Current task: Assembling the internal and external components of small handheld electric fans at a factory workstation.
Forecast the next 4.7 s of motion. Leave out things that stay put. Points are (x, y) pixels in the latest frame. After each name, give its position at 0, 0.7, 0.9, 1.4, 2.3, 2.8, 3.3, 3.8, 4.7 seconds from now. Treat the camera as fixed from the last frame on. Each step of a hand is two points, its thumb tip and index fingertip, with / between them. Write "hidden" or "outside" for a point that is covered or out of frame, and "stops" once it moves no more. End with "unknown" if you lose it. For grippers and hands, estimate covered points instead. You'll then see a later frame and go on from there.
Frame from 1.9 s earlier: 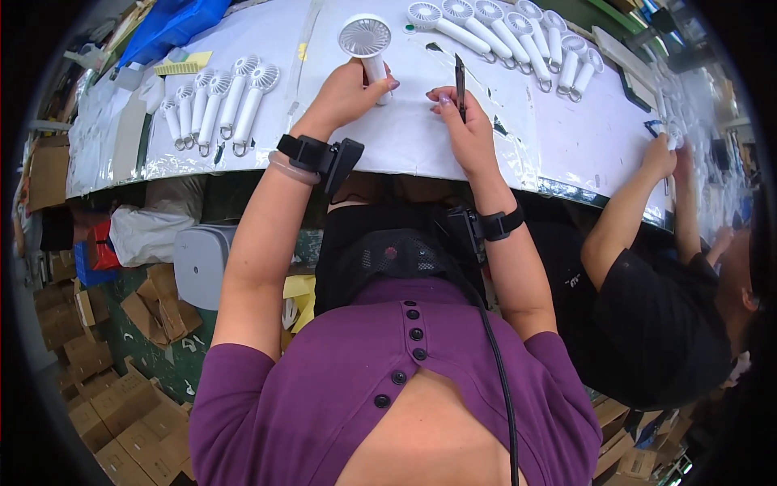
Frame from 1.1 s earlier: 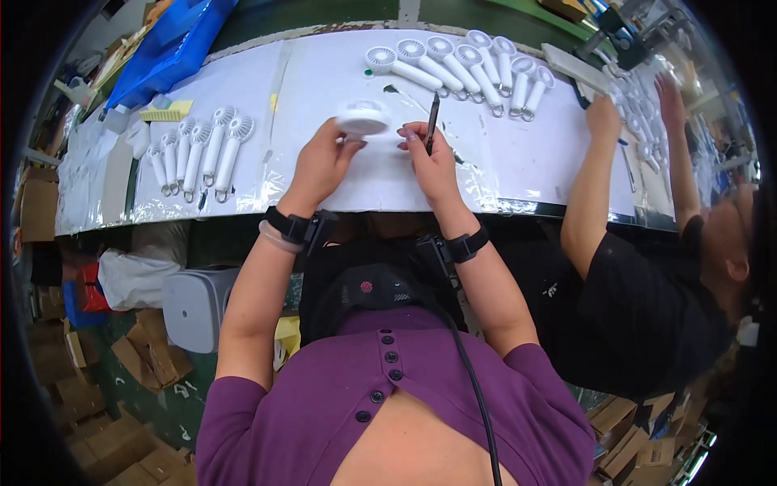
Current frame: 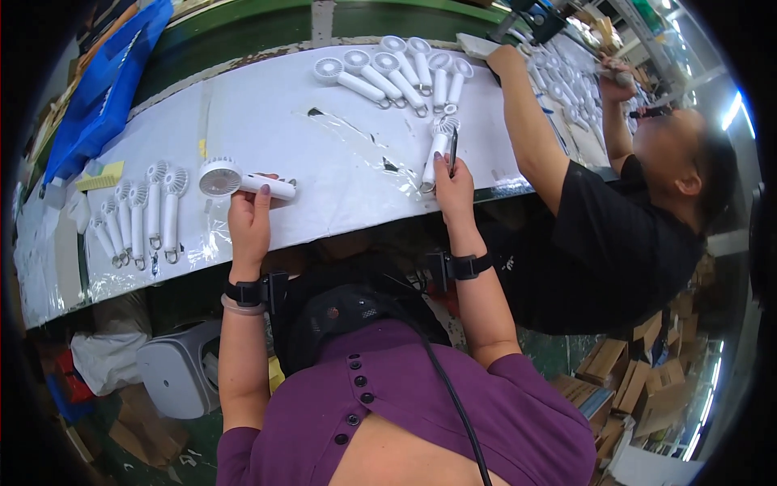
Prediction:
white handheld fan: (248, 182) (246, 186) (250, 181) (244, 199) (281, 214) (290, 232) (283, 275) (292, 275) (291, 280)
white handheld fan: (438, 149) (466, 145) stops
slim metal utility knife: (453, 152) (426, 168) (427, 161) (334, 172) (331, 142) (324, 158) (345, 221) (381, 250) (312, 241)
left hand: (264, 187)/(268, 180) (263, 192)/(261, 178) (264, 188)/(259, 170) (269, 199)/(258, 177) (270, 234)/(288, 211) (295, 227)/(301, 209) (269, 249)/(291, 251) (280, 245)/(301, 252) (282, 252)/(299, 253)
right hand: (431, 157)/(432, 160) (429, 176)/(430, 169) (425, 162)/(427, 150) (312, 166)/(291, 174) (305, 157)/(286, 154) (296, 180)/(274, 169) (344, 222)/(333, 236) (380, 254)/(368, 263) (321, 247)/(324, 240)

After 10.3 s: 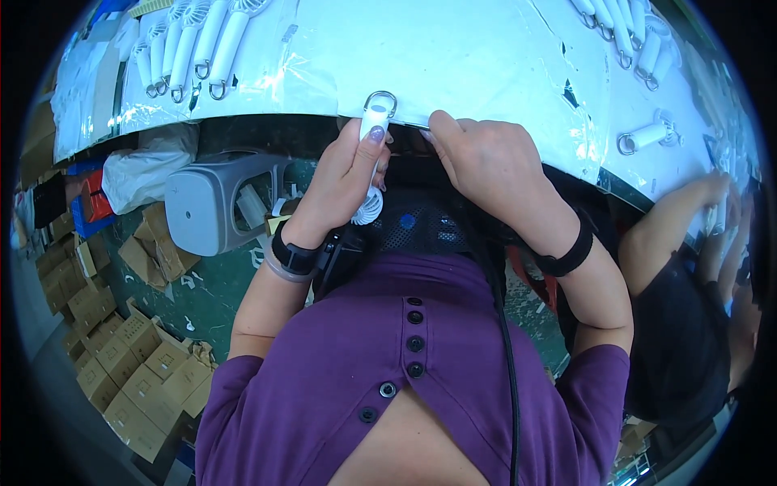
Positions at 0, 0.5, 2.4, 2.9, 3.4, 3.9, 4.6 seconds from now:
white handheld fan: (370, 158) (371, 158) (380, 208) (369, 197) (373, 150) outside outside
slim metal utility knife: (421, 129) (420, 129) (471, 149) (441, 137) (443, 65) outside (530, 28)
left hand: (378, 131)/(389, 144) (378, 132)/(387, 145) (396, 213)/(389, 177) (395, 206)/(385, 169) (375, 198)/(404, 136) outside outside
right hand: (434, 139)/(452, 136) (436, 142)/(453, 138) (440, 165)/(422, 156) (415, 156)/(401, 151) (406, 83)/(415, 87) outside (512, 23)/(492, 19)

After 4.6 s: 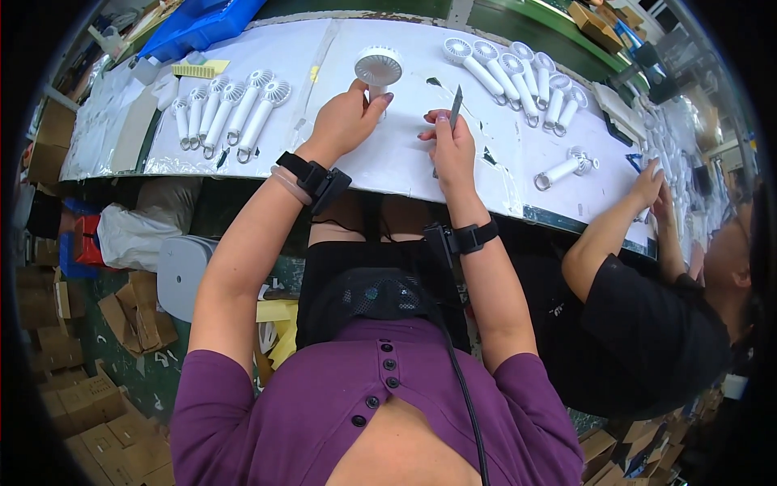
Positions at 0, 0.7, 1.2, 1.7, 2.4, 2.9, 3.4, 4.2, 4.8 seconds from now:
white handheld fan: (378, 84) (383, 93) (373, 74) (371, 82) (361, 120) (374, 209) (373, 230) (348, 221) (350, 219)
slim metal utility knife: (454, 115) (451, 116) (450, 113) (448, 112) (445, 114) (410, 165) (409, 159) (386, 192) (384, 193)
left hand: (387, 98)/(368, 93) (392, 112)/(364, 103) (388, 91)/(368, 95) (389, 97)/(366, 95) (393, 134)/(388, 118) (384, 214)/(391, 178) (382, 222)/(388, 197) (358, 204)/(364, 205) (360, 196)/(364, 208)
right hand: (441, 114)/(430, 115) (436, 116)/(427, 116) (434, 116)/(427, 116) (432, 116)/(426, 114) (430, 116)/(423, 116) (402, 143)/(387, 142) (389, 170)/(379, 173) (401, 197)/(396, 188) (399, 197)/(398, 190)

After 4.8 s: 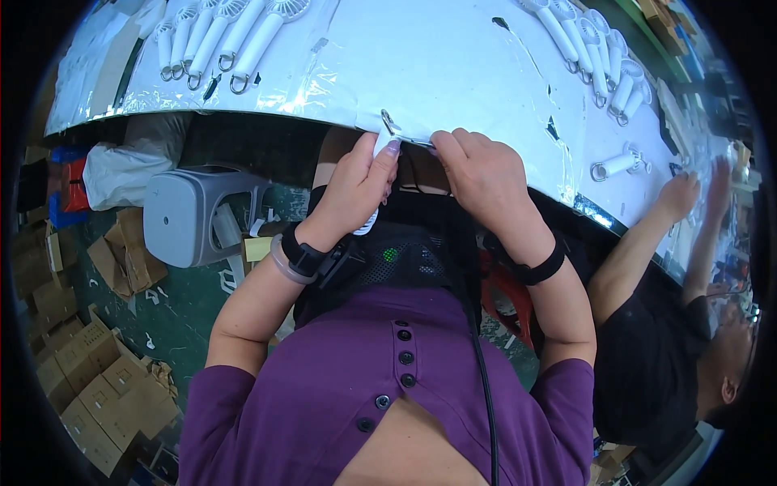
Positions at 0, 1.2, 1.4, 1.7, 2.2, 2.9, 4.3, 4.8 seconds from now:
white handheld fan: (376, 171) (377, 169) (377, 169) (376, 169) (377, 164) (374, 169) (364, 174) (494, 203)
slim metal utility knife: (425, 146) (422, 146) (422, 146) (421, 147) (419, 144) (425, 144) (439, 130) (545, 134)
left hand: (394, 145)/(394, 159) (390, 147)/(398, 154) (393, 146)/(400, 152) (392, 145)/(393, 155) (394, 142)/(390, 143) (390, 143)/(390, 155) (378, 151)/(379, 151) (269, 183)/(288, 167)
right hand: (443, 154)/(444, 146) (447, 158)/(440, 146) (447, 157)/(442, 148) (447, 160)/(449, 153) (447, 162)/(449, 154) (438, 157)/(452, 152) (446, 151)/(457, 143) (530, 138)/(500, 123)

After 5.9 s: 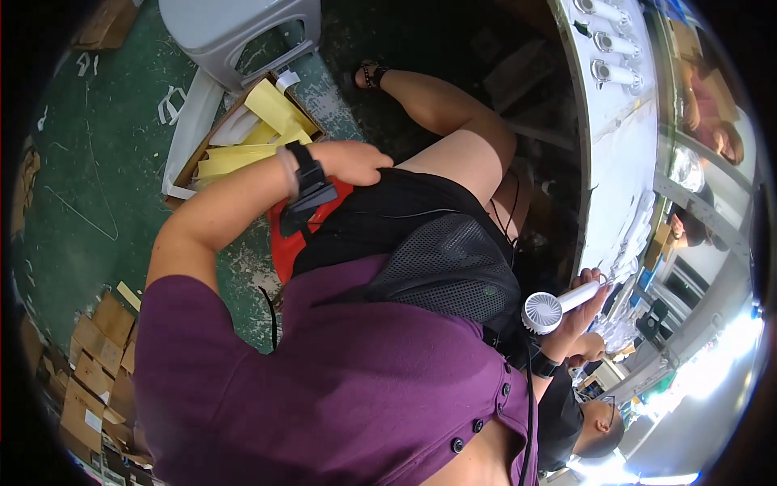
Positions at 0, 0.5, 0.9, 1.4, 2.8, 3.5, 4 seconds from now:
white handheld fan: (565, 303) (556, 300) (552, 301) (569, 283) (597, 267) (600, 273) (601, 273)
left hand: (370, 178)/(382, 173) (376, 173)/(381, 166) (398, 150)/(403, 151) (361, 127)/(364, 128) (317, 67)/(318, 50) (320, 57)/(331, 36) (318, 61)/(326, 78)
right hand: (609, 284)/(597, 271) (603, 280)/(590, 269) (598, 280)/(586, 271) (613, 277)/(604, 264) (617, 253)/(626, 243) (632, 242)/(625, 241) (633, 242)/(613, 238)

